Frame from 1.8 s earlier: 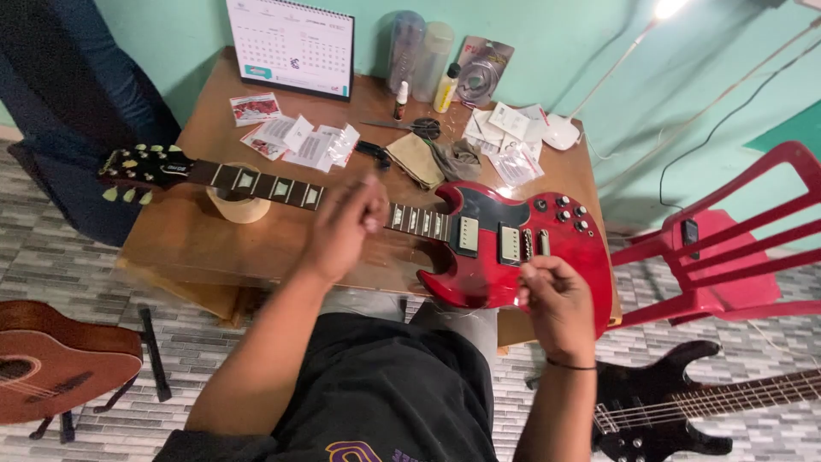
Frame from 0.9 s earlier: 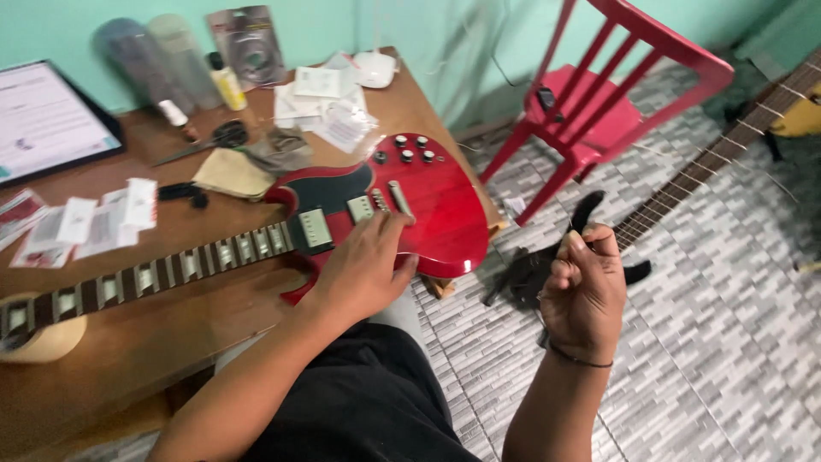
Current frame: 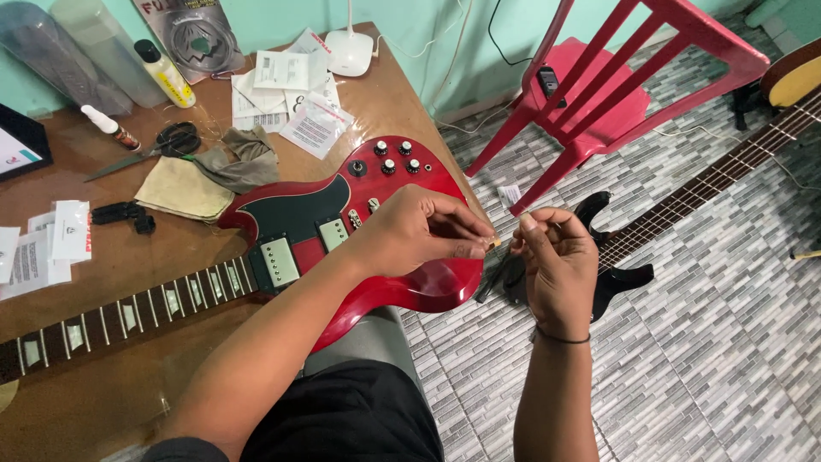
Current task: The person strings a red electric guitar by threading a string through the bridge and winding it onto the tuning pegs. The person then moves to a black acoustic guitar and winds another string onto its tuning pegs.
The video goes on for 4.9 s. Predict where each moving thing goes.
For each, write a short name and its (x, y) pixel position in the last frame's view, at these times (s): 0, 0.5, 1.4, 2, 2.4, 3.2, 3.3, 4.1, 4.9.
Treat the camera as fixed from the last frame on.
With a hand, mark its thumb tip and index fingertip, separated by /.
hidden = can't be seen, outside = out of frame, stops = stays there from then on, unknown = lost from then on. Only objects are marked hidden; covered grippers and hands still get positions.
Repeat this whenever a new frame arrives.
thin metal guitar string: (508, 231) (503, 245) (411, 195) (399, 184) (399, 190) (397, 194) (396, 196) (379, 200) (368, 198)
left hand: (488, 259)/(493, 234) (478, 236)/(479, 222) (402, 199)/(401, 195) (407, 193)/(403, 192) (396, 189)/(391, 190) (396, 199)/(394, 191) (393, 198)/(383, 182) (369, 203)/(371, 199) (359, 196)/(353, 207)
right hand: (524, 218)/(535, 217) (531, 254)/(532, 265) (500, 178)/(500, 160) (403, 186)/(394, 165) (405, 194)/(402, 197) (400, 197)/(394, 184) (399, 200)/(393, 186) (385, 203)/(385, 200) (378, 199)/(377, 193)

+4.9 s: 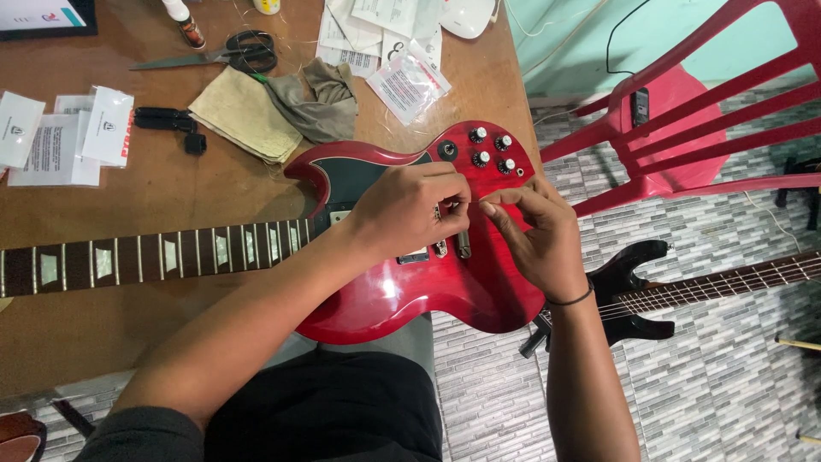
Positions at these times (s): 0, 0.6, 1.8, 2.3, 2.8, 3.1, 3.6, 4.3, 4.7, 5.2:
thin metal guitar string: (476, 203) (477, 201) (475, 200) (466, 200) (462, 202) (460, 202) (471, 200) (451, 231) (456, 221) (462, 216)
left hand: (470, 200)/(459, 210) (476, 203)/(458, 216) (409, 217)/(411, 203) (405, 215)/(414, 201) (402, 214)/(413, 199) (403, 214)/(413, 199) (414, 214)/(413, 201) (450, 217)/(438, 221) (454, 220)/(441, 230) (457, 213)/(448, 219)
right hand: (485, 206)/(485, 199) (485, 205)/(487, 205) (471, 202)/(470, 204) (465, 201)/(463, 208) (456, 202)/(454, 209) (452, 204)/(454, 207) (474, 202)/(477, 205) (450, 243)/(459, 229) (468, 227)/(466, 221) (468, 215)/(470, 214)

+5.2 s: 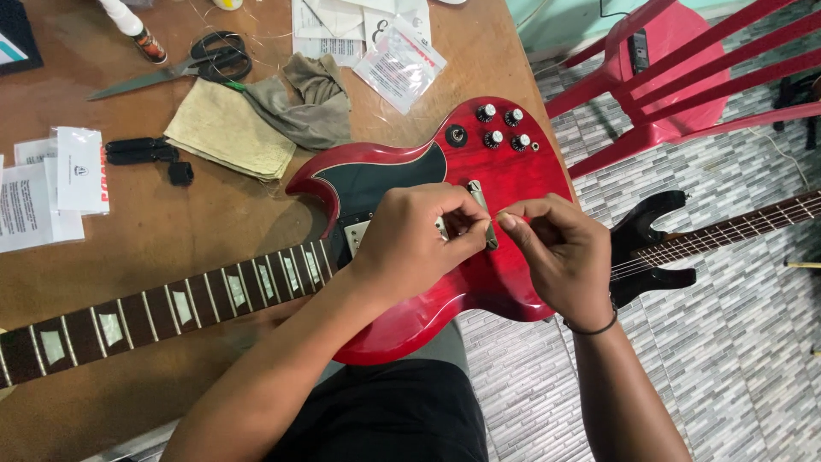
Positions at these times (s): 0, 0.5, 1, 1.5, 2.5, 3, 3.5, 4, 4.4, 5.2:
thin metal guitar string: (494, 218) (495, 220) (501, 209) (497, 193) (489, 193) (487, 192) (501, 191) (506, 215) (511, 213) (514, 216)
left hand: (491, 218)/(482, 226) (494, 222)/(492, 229) (445, 202)/(454, 187) (418, 211)/(420, 190) (417, 219)/(419, 197) (418, 218)/(420, 197) (446, 209)/(444, 201) (496, 210)/(492, 222) (506, 220)/(502, 224) (507, 220)/(506, 223)
right hand: (499, 214)/(501, 213) (500, 220)/(492, 234) (506, 204)/(499, 214) (506, 190)/(500, 202) (497, 195)/(497, 212) (496, 196)/(495, 214) (516, 193)/(514, 213) (513, 219)/(519, 239) (514, 223)/(507, 206) (518, 226)/(519, 212)

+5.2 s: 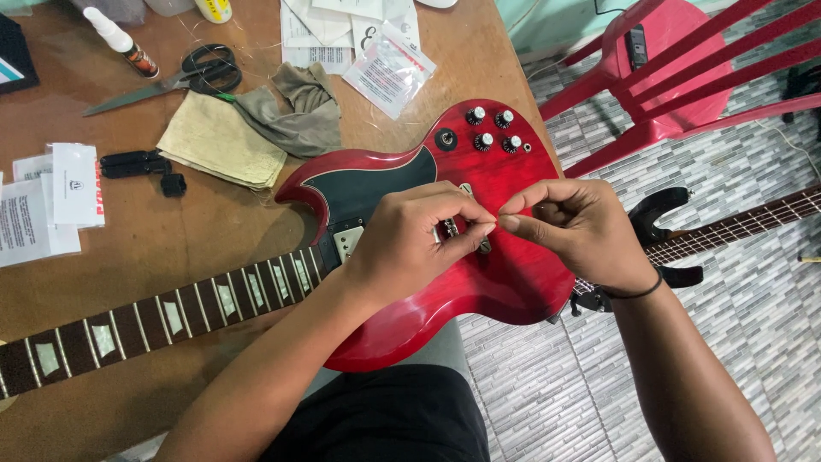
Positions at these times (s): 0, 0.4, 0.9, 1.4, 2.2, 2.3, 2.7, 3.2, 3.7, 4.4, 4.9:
thin metal guitar string: (498, 219) (498, 216) (493, 224) (492, 227) (500, 202) (498, 198) (489, 193) stops
left hand: (489, 224)/(488, 227) (491, 224)/(488, 228) (482, 219)/(475, 231) (482, 217)/(474, 232) (439, 207)/(439, 194) (427, 201)/(425, 187) (419, 203)/(419, 192) (419, 208)/(418, 192) stops
right hand: (504, 229)/(505, 215) (502, 215)/(501, 207) (500, 231)/(501, 220) (501, 239)/(497, 228) (508, 203)/(505, 207) (507, 200)/(502, 202) (492, 196)/(491, 201) stops

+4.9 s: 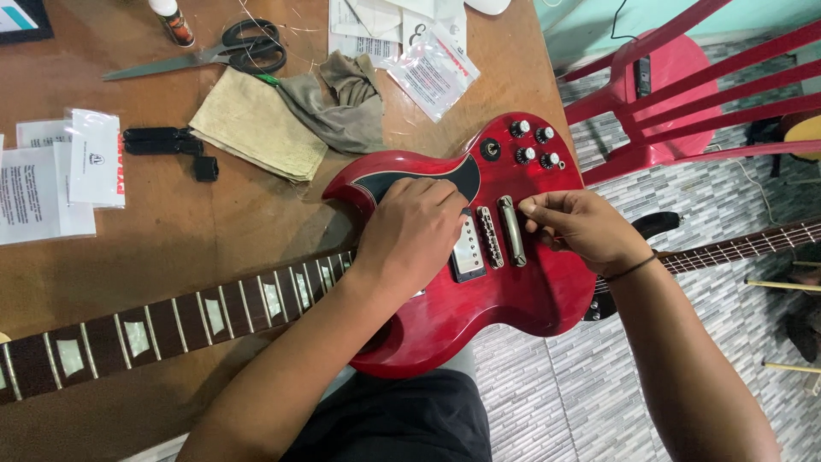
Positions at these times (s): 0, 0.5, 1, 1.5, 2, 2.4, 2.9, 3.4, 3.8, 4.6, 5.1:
thin metal guitar string: (518, 205) (519, 206) (519, 208) (520, 209) (521, 205) (518, 209) (519, 206) (517, 208) (516, 206) (540, 210) (558, 210)
left hand: (464, 219)/(462, 203) (464, 219)/(464, 201) (496, 222)/(507, 202) (498, 202)/(503, 198) (499, 208)/(502, 197) (500, 207)/(499, 200) (500, 207)/(496, 201) (503, 199)/(490, 202) (505, 192)/(486, 202) (546, 202)/(533, 206) (554, 213)/(559, 214)
right hand: (524, 211)/(521, 216) (526, 209)/(523, 214) (523, 212)/(519, 214) (526, 212)/(521, 214) (529, 211)/(521, 213) (524, 216)/(519, 218) (524, 209)/(518, 213) (521, 215)/(517, 218) (524, 210)/(518, 214) (546, 216)/(539, 214) (559, 215)/(552, 227)

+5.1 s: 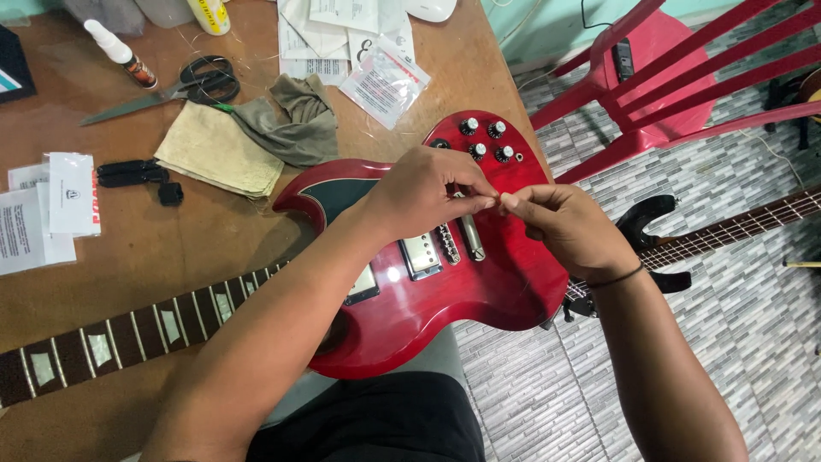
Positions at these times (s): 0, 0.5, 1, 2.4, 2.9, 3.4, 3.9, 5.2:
thin metal guitar string: (499, 199) (498, 202) (494, 201) (503, 203) (510, 208) (523, 200) (535, 201) (498, 199)
left hand: (489, 202)/(492, 203) (493, 204)/(494, 202) (491, 199)/(486, 207) (494, 209)/(491, 201) (483, 210)/(484, 196) (514, 204)/(507, 208) (526, 193)/(518, 204) (490, 204)/(484, 206)
right hand: (505, 205)/(502, 217) (501, 208)/(500, 217) (500, 204)/(505, 201) (511, 204)/(517, 205) (506, 212)/(520, 200) (528, 205)/(541, 195) (545, 209)/(547, 201) (510, 196)/(516, 206)

